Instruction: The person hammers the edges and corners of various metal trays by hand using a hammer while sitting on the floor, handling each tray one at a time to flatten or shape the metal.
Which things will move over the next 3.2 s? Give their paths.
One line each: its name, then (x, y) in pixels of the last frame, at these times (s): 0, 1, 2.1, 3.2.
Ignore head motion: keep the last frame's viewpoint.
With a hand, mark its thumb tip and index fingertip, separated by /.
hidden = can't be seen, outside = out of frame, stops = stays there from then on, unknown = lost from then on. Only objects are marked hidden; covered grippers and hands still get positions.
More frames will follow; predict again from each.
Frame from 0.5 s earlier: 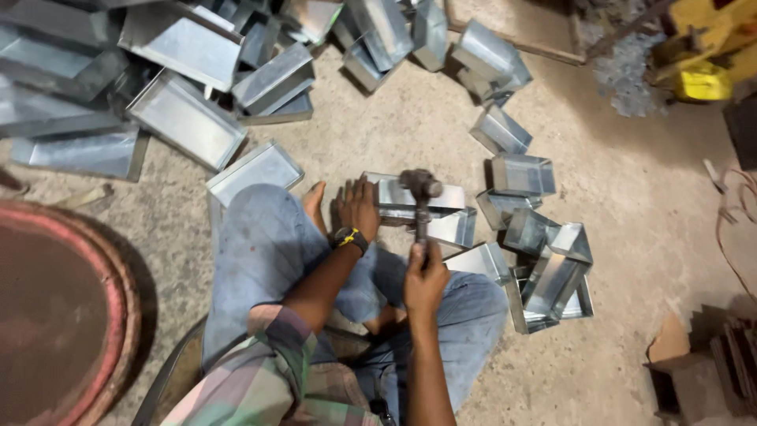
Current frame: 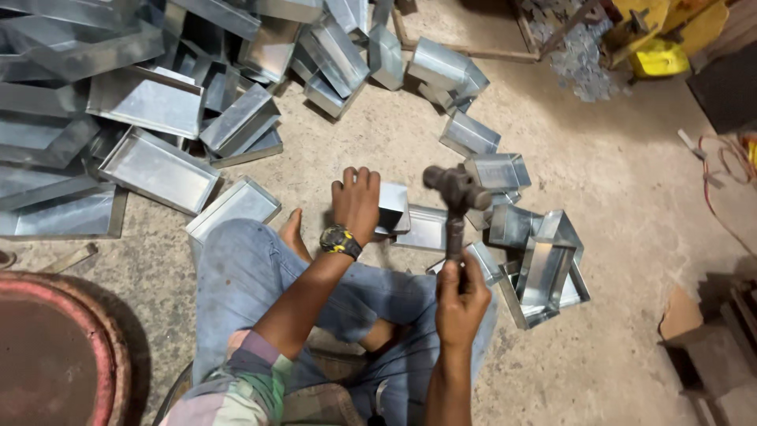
ball-peen hammer: (455, 219) (535, 216) (428, 227) (457, 229)
left hand: (369, 193)/(371, 185) (366, 207)/(368, 196) (367, 208)/(369, 190) (353, 200)/(361, 184)
right hand: (447, 262)/(452, 247) (491, 259)/(490, 248) (424, 259)/(429, 247) (452, 259)/(457, 246)

